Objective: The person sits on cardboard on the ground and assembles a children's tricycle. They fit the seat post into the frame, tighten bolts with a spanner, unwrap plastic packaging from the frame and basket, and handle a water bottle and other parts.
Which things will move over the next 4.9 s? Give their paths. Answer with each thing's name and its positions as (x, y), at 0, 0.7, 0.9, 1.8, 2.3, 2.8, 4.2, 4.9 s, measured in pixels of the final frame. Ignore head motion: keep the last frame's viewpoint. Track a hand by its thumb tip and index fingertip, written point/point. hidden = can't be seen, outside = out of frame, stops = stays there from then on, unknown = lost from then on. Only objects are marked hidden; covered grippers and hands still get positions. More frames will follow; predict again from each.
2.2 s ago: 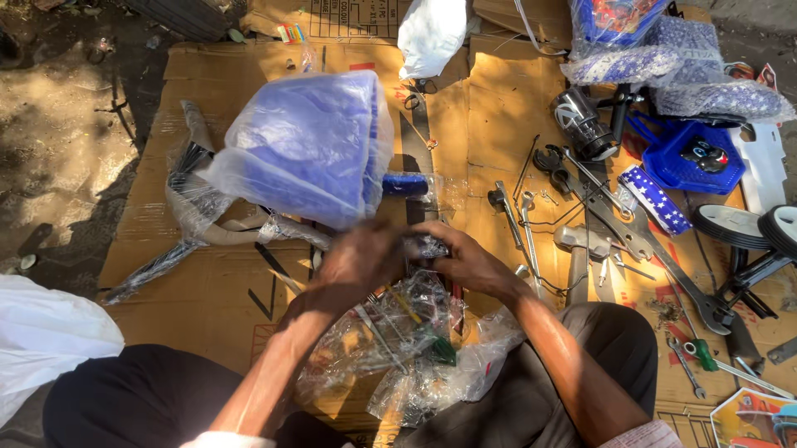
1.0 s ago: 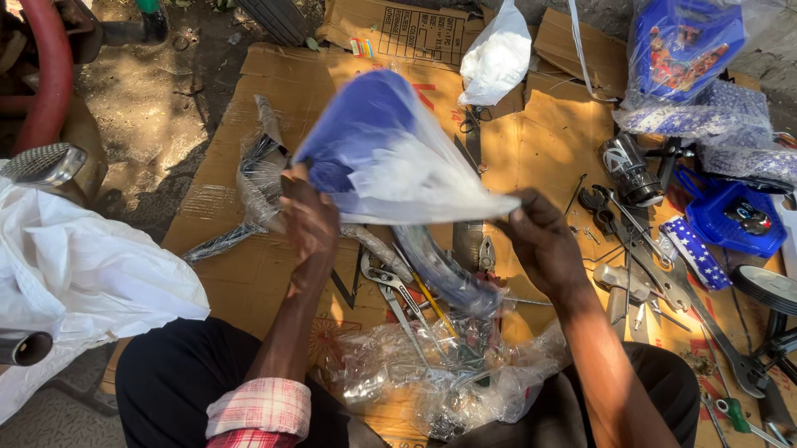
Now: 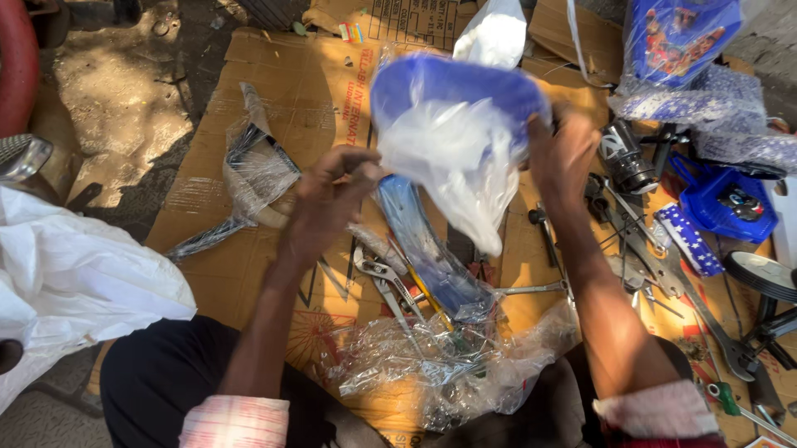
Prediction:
blue perforated plastic basket: (455, 106) (500, 176) (480, 149) (449, 181) (503, 104) (504, 141) (492, 171) (449, 150)
translucent plastic bag: (451, 156) (456, 154) (448, 162) (437, 186) (513, 92) (517, 99) (524, 166) (459, 150)
left hand: (385, 184)/(380, 162) (255, 135)/(269, 157) (251, 127)/(282, 142) (418, 73)/(423, 110) outside outside (411, 176)/(411, 193) (434, 204)/(427, 189)
right hand: (533, 115)/(530, 119) (599, 107)/(575, 101) (584, 127)/(557, 141) (521, 125)/(507, 120) unknown

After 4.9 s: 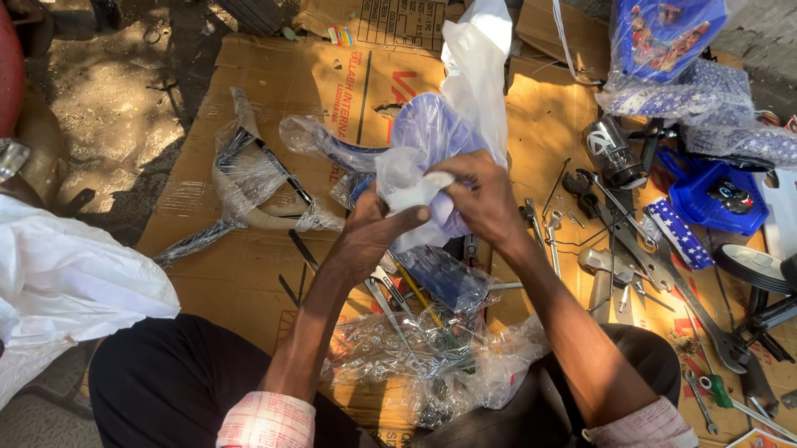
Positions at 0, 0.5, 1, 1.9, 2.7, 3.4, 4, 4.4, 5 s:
blue perforated plastic basket: (436, 149) (438, 151) (472, 157) (481, 148) (476, 155) (473, 175) (474, 156) (467, 217) (371, 217)
translucent plastic bag: (446, 149) (455, 138) (470, 160) (487, 167) (455, 169) (439, 202) (435, 194) (421, 218) (590, 126)
left hand: (422, 203)/(416, 188) (434, 197)/(434, 204) (418, 249)/(411, 256) (458, 245)/(458, 220) (344, 93)/(334, 109) (408, 244)/(399, 225) (453, 207)/(454, 199) (396, 209)/(407, 204) (306, 183)/(314, 186)
right hand: (437, 178)/(432, 169) (462, 160)/(453, 151) (531, 120)/(531, 120) (536, 178)/(545, 151) (555, 265)/(562, 256) (541, 213)/(527, 210) (519, 201)/(500, 198) (545, 187)/(517, 183) (794, 90)/(781, 33)

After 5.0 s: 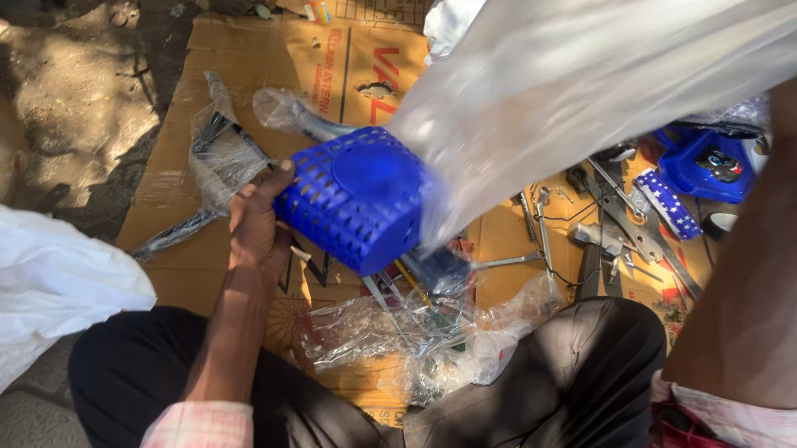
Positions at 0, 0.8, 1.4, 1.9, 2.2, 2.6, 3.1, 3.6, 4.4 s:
blue perforated plastic basket: (355, 199) (377, 168) (382, 176) (390, 175) (391, 188) (393, 190) (420, 212) (428, 235) (450, 199)
translucent plastic bag: (573, 93) (369, 329) (488, 263) (383, 284) (314, 315) (281, 325) (256, 334) stops
round blue and white star emblem: hidden hidden hidden hidden hidden hidden (394, 154) (413, 210) hidden
crumpled clear plastic wrap: (367, 330) (352, 275) (434, 251) (336, 290) (311, 280) (282, 292) (231, 313) stops
left hand: (285, 166)/(294, 169) (293, 162)/(311, 167) (315, 164)/(331, 176) (323, 170)/(334, 180) (329, 175)/(330, 184) (357, 181)/(334, 170) (387, 237)/(377, 217) (397, 273)/(395, 245) (467, 265)/(452, 258)
right hand: (781, 46)/outside (411, 380)/(379, 301) (482, 280)/(487, 226) (393, 303)/(408, 255) (345, 345)/(324, 319) (323, 343)/(307, 318) (407, 365)/(378, 361) (427, 214)/(396, 205) (435, 232)/(454, 237)

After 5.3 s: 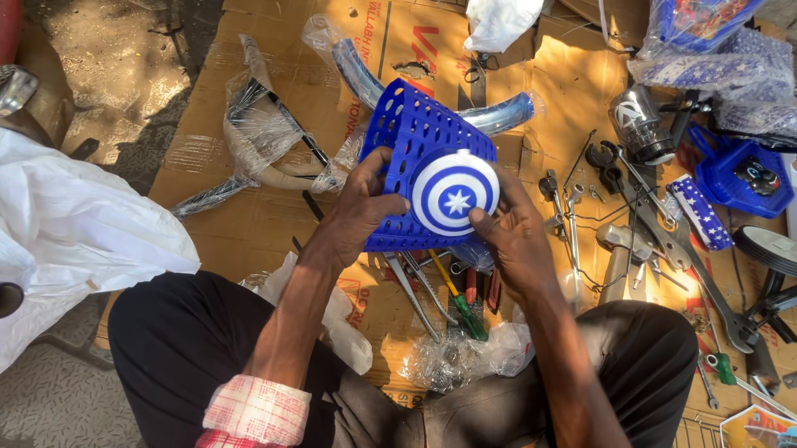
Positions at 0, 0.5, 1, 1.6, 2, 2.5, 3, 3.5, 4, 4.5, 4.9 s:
blue perforated plastic basket: (421, 162) (428, 161) (427, 165) (427, 163) (425, 164) (426, 163) (426, 155) (434, 173) (427, 178) (431, 150) (434, 151)
round blue and white star emblem: (456, 197) (467, 208) (480, 205) (459, 212) (471, 203) (466, 205) (431, 172) (435, 198) (424, 206) (407, 199) (417, 201)
left hand: (411, 205)/(416, 163) (413, 207)/(438, 170) (471, 233)/(459, 168) (456, 217)/(455, 183) (463, 208)/(456, 184) (460, 208)/(451, 184) (404, 175)/(405, 156) (411, 196)/(414, 179) (413, 211)/(415, 181) (456, 217)/(348, 115) (447, 209)/(365, 123)
right hand: (467, 209)/(482, 163) (483, 190)/(481, 167) (494, 174)/(490, 159) (481, 187)/(481, 171) (489, 181)/(491, 166) (483, 181)/(484, 170) (513, 186)/(535, 162) (467, 214)/(489, 154) (456, 228)/(496, 161) (438, 242)/(515, 147) (437, 235)/(509, 141)

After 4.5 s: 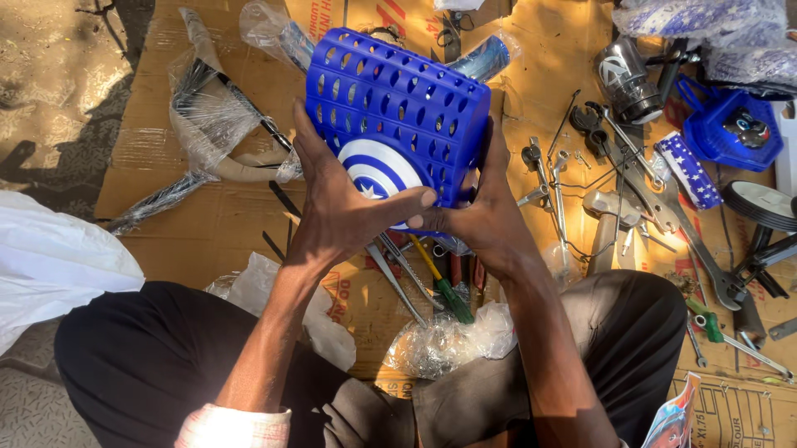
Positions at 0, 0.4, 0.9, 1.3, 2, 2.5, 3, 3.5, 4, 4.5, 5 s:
blue perforated plastic basket: (398, 124) (402, 125) (413, 126) (428, 128) (364, 94) (394, 103) (396, 102) (391, 101) (395, 116) (398, 128) (418, 115)
round blue and white star emblem: (377, 180) (388, 182) (404, 179) (418, 170) (388, 107) (403, 144) (399, 147) (397, 146) (386, 146) (377, 146) hidden
cartoon-printed card: (673, 417) (673, 417) (673, 417) (673, 417) (673, 417) outside outside outside outside outside hidden
left hand: (431, 195)/(302, 91) (421, 188)/(324, 99) (417, 188)/(354, 122) (402, 168)/(385, 119) (345, 133)/(337, 118) (351, 150)/(357, 141) (346, 152)/(351, 137) (344, 155)/(352, 136) unknown
right hand: (414, 224)/(491, 113) (413, 216)/(484, 108) (421, 209)/(484, 109) (438, 188)/(500, 123) (673, 430)/(692, 361) outside outside outside outside outside (651, 266)/(648, 255)

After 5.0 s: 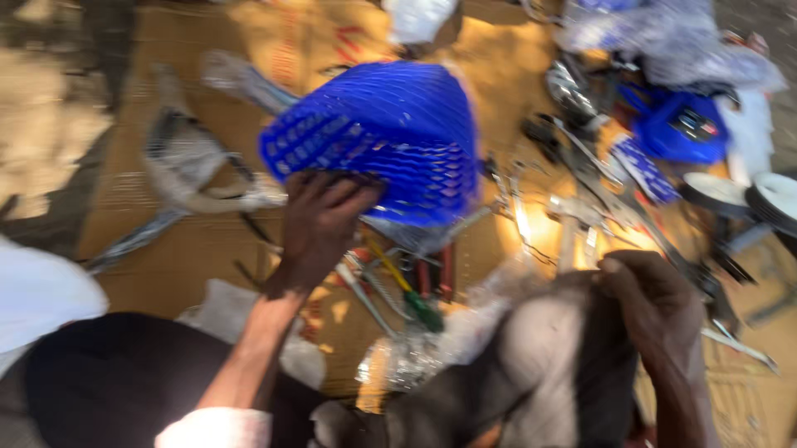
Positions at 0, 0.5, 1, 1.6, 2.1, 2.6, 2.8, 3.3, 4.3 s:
blue perforated plastic basket: (374, 143) (309, 106) (283, 147) (271, 122) (276, 118) (274, 122) (275, 124) (262, 109) (262, 109)
plastic-wrapped blue mudguard: (274, 97) (274, 97) (274, 97) (274, 97) (363, 102) (281, 30) stops
plastic-wrapped blue mudguard: (417, 234) (417, 234) (405, 199) (358, 162) (350, 167) (350, 167) (350, 167) (350, 167) hidden
small white pouch: (418, 17) (418, 17) (418, 17) (418, 17) (418, 17) (418, 17) outside (408, 28) (427, 117)
left hand: (352, 218)/(376, 190) (286, 163)/(310, 153) (243, 177)/(261, 151) (323, 151)/(307, 139) (291, 140)/(278, 141) (283, 152)/(272, 149) (289, 159)/(272, 155) (69, 190)/(74, 142) (384, 196)/(368, 202)
right hand: (614, 267)/(611, 256) (451, 126)/(446, 113) (464, 212)/(456, 201) (379, 203)/(386, 165) (431, 99)/(460, 91) (398, 47)/(415, 16) (427, 48)/(427, 33) (451, 77)/(453, 91) (503, 99)/(490, 99)

